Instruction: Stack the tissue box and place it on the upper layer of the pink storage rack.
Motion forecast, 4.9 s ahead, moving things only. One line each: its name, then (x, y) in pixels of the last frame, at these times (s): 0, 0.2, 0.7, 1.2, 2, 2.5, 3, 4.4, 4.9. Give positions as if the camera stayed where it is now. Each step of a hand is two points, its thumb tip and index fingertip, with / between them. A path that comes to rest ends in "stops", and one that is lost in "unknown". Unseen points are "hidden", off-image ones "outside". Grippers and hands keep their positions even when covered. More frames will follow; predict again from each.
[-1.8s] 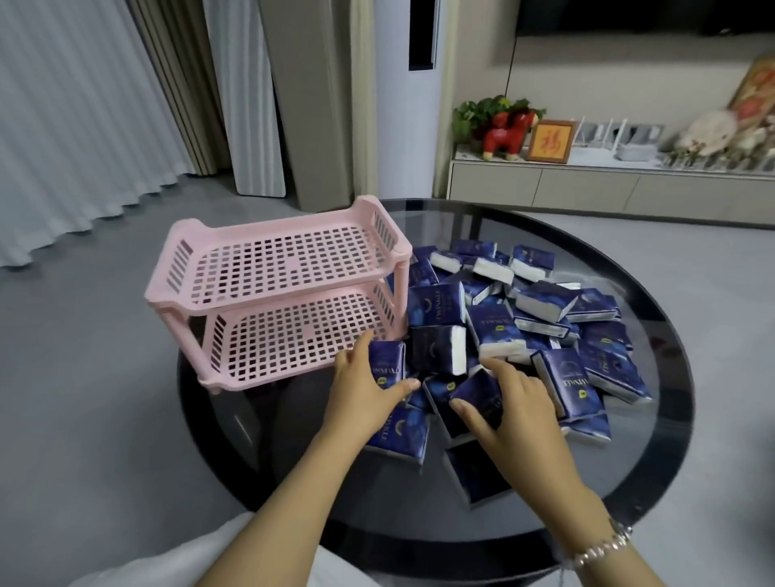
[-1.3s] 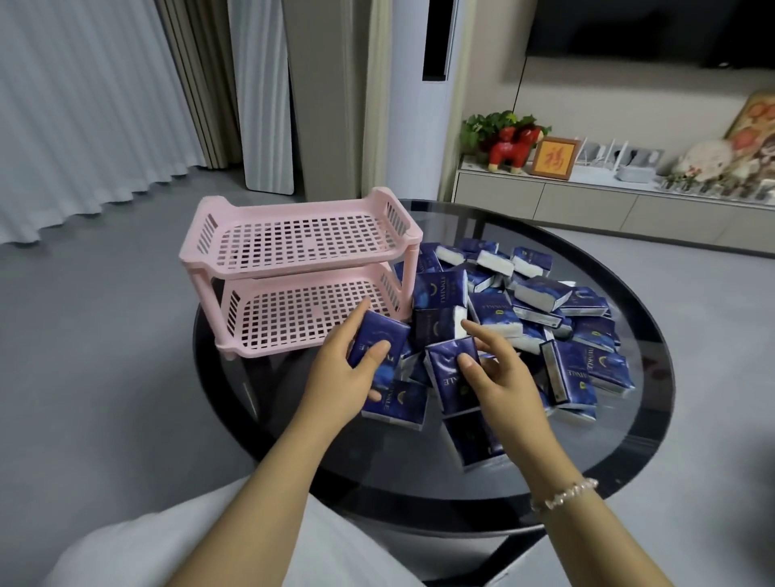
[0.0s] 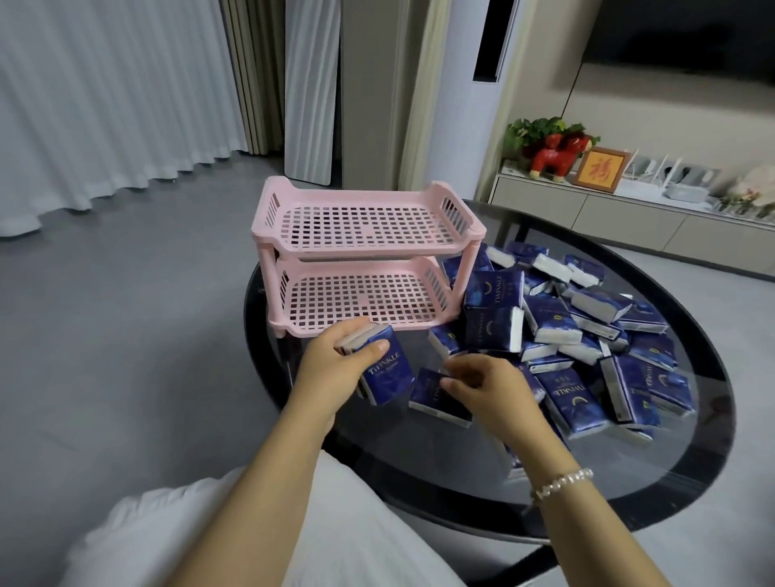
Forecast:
blue tissue pack: (363, 341) (358, 339) (361, 340) (367, 340) (377, 340) (379, 339) (381, 333) (424, 165) (426, 163)
blue tissue pack: (385, 369) (377, 367) (376, 370) (378, 370) (380, 358) (383, 355) (385, 346) (426, 175) (427, 174)
blue tissue pack: (440, 397) (436, 395) (428, 397) (397, 392) (396, 380) (390, 383) (389, 376) (427, 202) (428, 202)
left hand: (385, 339)/(372, 315) (379, 341)/(362, 309) (379, 341)/(372, 312) (398, 350)/(399, 323) (383, 402)/(368, 327) (379, 394)/(362, 324) (381, 377)/(372, 321) (423, 203)/(421, 167) (428, 201)/(420, 160)
right hand: (442, 376)/(441, 361) (430, 393)/(433, 386) (421, 393)/(415, 356) (398, 393)/(401, 344) (397, 387)/(401, 333) (390, 394)/(393, 325) (395, 383)/(388, 329) (431, 195)/(436, 154) (432, 195)/(438, 144)

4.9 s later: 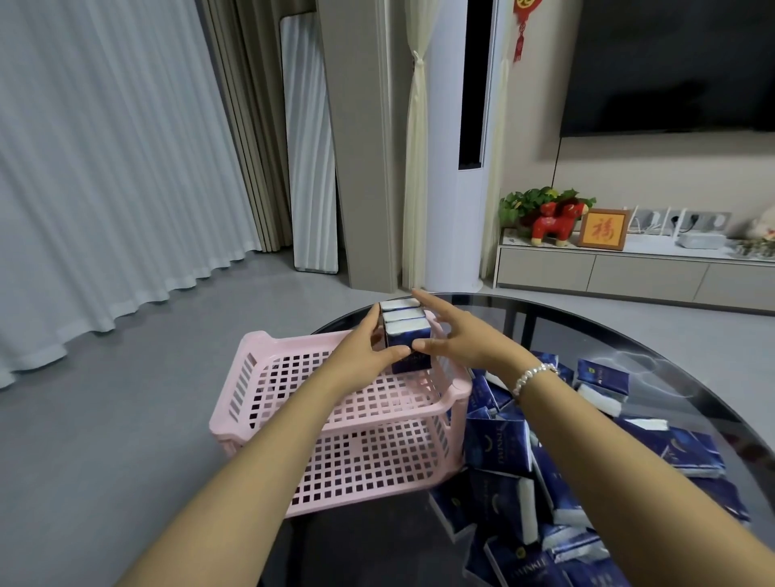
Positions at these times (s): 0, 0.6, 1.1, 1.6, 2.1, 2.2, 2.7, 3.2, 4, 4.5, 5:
blue tissue pack: (503, 506) (503, 506) (496, 499) (465, 498) (438, 497) (441, 504) (469, 496) (465, 496) hidden hidden (473, 560)
blue tissue pack: (498, 445) (498, 445) (498, 445) (497, 443) (497, 446) (508, 444) (501, 486) (493, 491) (493, 552) hidden hidden
blue tissue pack: (571, 478) (571, 478) (571, 478) (571, 478) (571, 478) (571, 478) (571, 478) (561, 477) (525, 520) (528, 519) (515, 556)
left hand: (407, 349)/(395, 301) (420, 364)/(423, 341) (490, 501)/(470, 466) (465, 494)/(460, 478) (437, 492)/(436, 486) (439, 497)/(437, 485) (501, 495)/(483, 486) (497, 493)/(486, 483) (487, 494)/(485, 456) (526, 511)/(502, 459) (507, 564)/(482, 511)
right hand: (411, 341)/(412, 284) (473, 347)/(465, 329) (508, 491)/(521, 468) (511, 454)/(515, 430) (500, 449)/(524, 428) (512, 450)/(527, 424) (525, 505)/(520, 515) (557, 484)/(589, 462) (535, 469)/(520, 450) (550, 475)/(539, 450) outside/(648, 586)

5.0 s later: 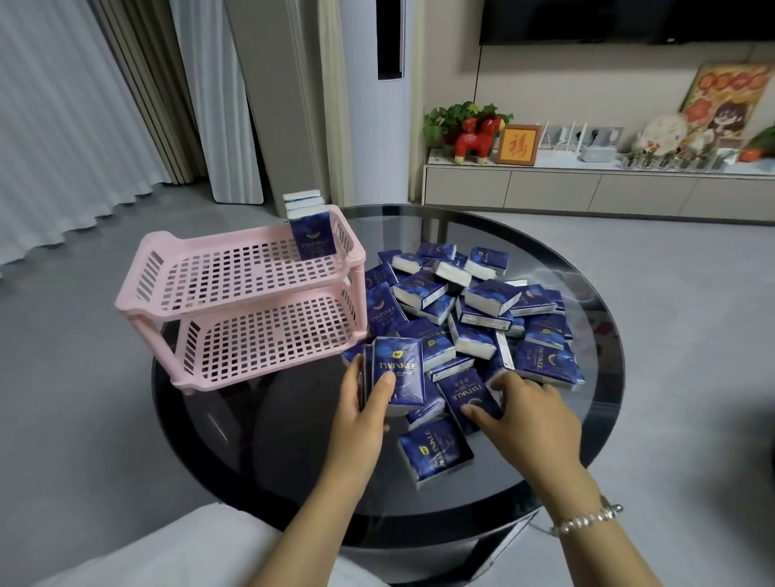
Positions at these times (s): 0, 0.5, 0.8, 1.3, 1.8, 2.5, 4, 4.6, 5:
blue tissue pack: (366, 378) (366, 381) (358, 380) hidden hidden (300, 369) (299, 262) (303, 193) (301, 195)
blue tissue pack: hidden hidden hidden (351, 388) (341, 431) (303, 384) (302, 272) (305, 197) (303, 200)
blue tissue pack: (398, 372) (398, 376) (393, 376) (360, 376) (329, 399) (297, 409) (309, 282) (309, 204) (306, 209)
blue tissue pack: (469, 397) (466, 387) (464, 375) (402, 383) (364, 394) (330, 417) (327, 324) (319, 240) (315, 243)
left hand: (388, 372)/(374, 346) (388, 378)/(374, 352) (383, 376)/(365, 347) (344, 383)/(337, 346) (352, 400)/(357, 379) (317, 445)/(274, 357) (320, 338)/(294, 258) (312, 234)/(311, 199) (322, 231)/(309, 195)
right hand: (461, 397)/(491, 378) (458, 389)/(477, 368) (468, 371)/(485, 355) (412, 363)/(394, 330) (347, 372)/(354, 329) (329, 454)/(310, 361) (335, 323)/(307, 279) (322, 230)/(305, 211) (319, 233)/(304, 200)

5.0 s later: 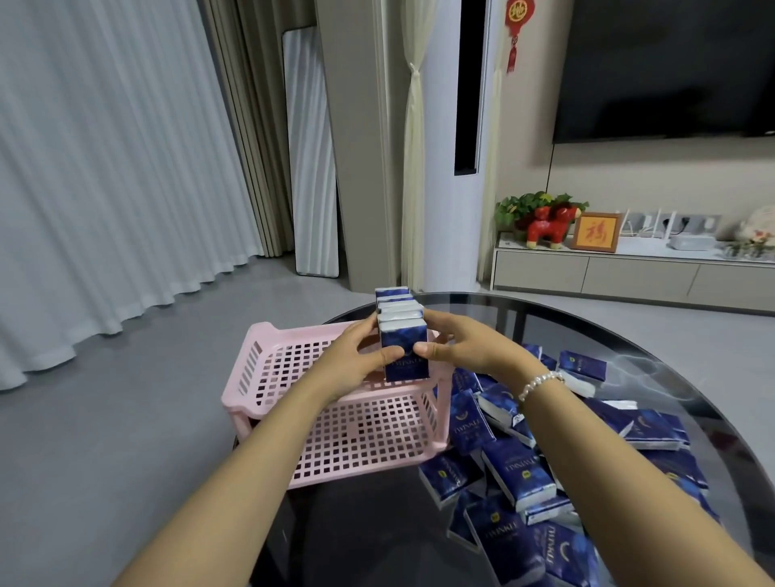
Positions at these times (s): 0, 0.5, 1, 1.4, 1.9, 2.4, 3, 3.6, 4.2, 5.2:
blue tissue pack: (401, 318) (406, 330) (409, 332) (403, 335) stops
blue tissue pack: outside outside outside outside outside outside outside (491, 557) (511, 553) outside
left hand: (417, 346)/(404, 306) (410, 360)/(390, 303) (393, 325)/(383, 302) (393, 332)/(371, 307) (397, 357)/(380, 324) (480, 520)/(487, 508) outside/(486, 578) (485, 577)/(469, 540) (512, 561)/(509, 536) (462, 550)/(453, 514)
right hand: (412, 344)/(398, 309) (407, 343)/(408, 298) (404, 354)/(408, 302) (413, 328)/(412, 300) (442, 351)/(435, 327) (510, 534)/(500, 515) outside/(552, 570) outside/(572, 568) outside/(644, 567) (528, 580)/(521, 545)

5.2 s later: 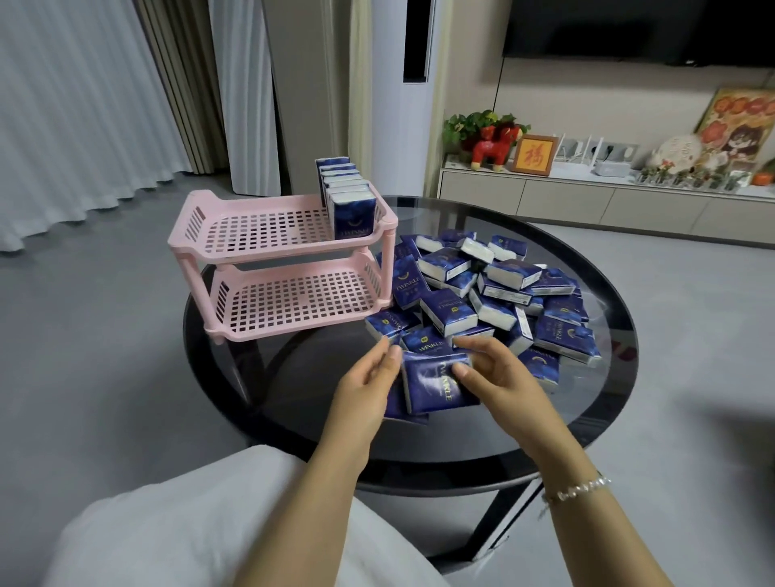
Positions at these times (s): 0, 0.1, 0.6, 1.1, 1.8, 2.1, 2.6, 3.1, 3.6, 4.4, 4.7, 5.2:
blue tissue pack: (403, 402) (410, 414) (404, 410) (379, 394) (365, 351) (362, 358) (389, 351) (388, 352) (332, 257) (292, 159) (303, 169) (303, 166)
blue tissue pack: (438, 381) (428, 386) (407, 370) (373, 358) (374, 351) (369, 357) (391, 367) (392, 366) (334, 264) (293, 165) (305, 175) (305, 172)
blue tissue pack: (424, 341) (424, 341) (424, 347) (425, 351) (403, 344) (396, 355) (400, 401) (397, 399) (343, 310) (301, 199) (311, 206) (310, 203)
left hand: (401, 348)/(394, 334) (413, 355)/(402, 338) (401, 363)/(413, 350) (374, 355)/(371, 334) (387, 349)/(378, 322) (388, 363)/(387, 336) (387, 406)/(362, 340) (389, 395)/(364, 338) (330, 307)/(322, 251) (288, 195)/(279, 163) (301, 201)/(286, 152) (302, 193)/(290, 154)
right hand: (451, 364)/(448, 343) (437, 358)/(442, 339) (422, 352)/(414, 326) (420, 359)/(445, 353) (410, 349)/(395, 352) (400, 365)/(382, 351) (410, 412)/(398, 343) (401, 404)/(395, 343) (350, 300)/(341, 256) (301, 184)/(305, 152) (311, 191)/(313, 156) (308, 177)/(304, 156)

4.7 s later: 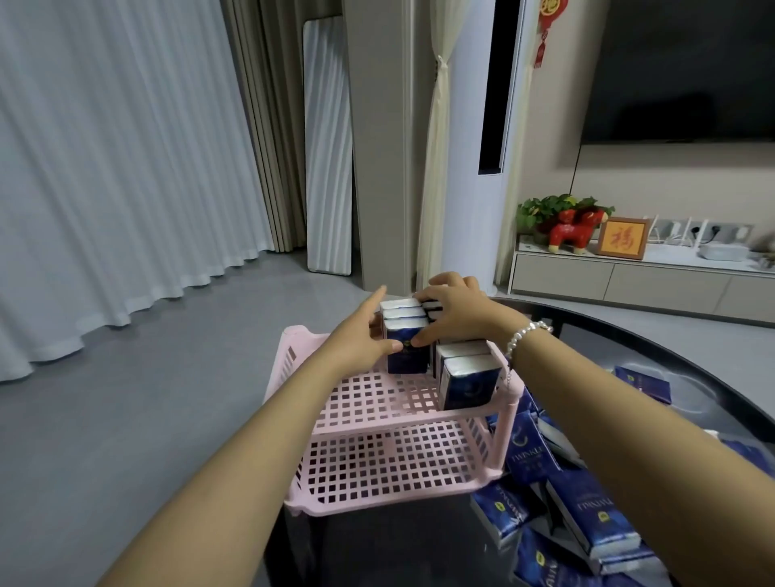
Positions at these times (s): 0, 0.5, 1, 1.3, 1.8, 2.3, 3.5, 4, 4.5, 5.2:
blue tissue pack: (504, 510) (504, 510) (504, 510) (504, 510) (504, 510) (502, 510) (509, 572) (492, 582) (493, 578) (446, 542)
blue tissue pack: (592, 512) (592, 512) (592, 512) (592, 512) (592, 512) (584, 509) (546, 556) outside (521, 576) (473, 540)
left hand: (399, 346)/(384, 288) (400, 336)/(388, 289) (402, 334)/(379, 288) (401, 325)/(388, 290) (499, 433)/(514, 427) (503, 498)/(477, 502) (488, 518)/(499, 504) (487, 512)/(488, 531) (523, 555)/(520, 527) (473, 520)/(460, 489)
right hand: (412, 337)/(412, 291) (409, 320)/(404, 293) (412, 327)/(405, 291) (425, 310)/(418, 288) (544, 439)/(528, 413) (577, 542)/(601, 504) outside/(565, 544) (571, 567)/(560, 544) (529, 543)/(528, 518) outside/(552, 540)

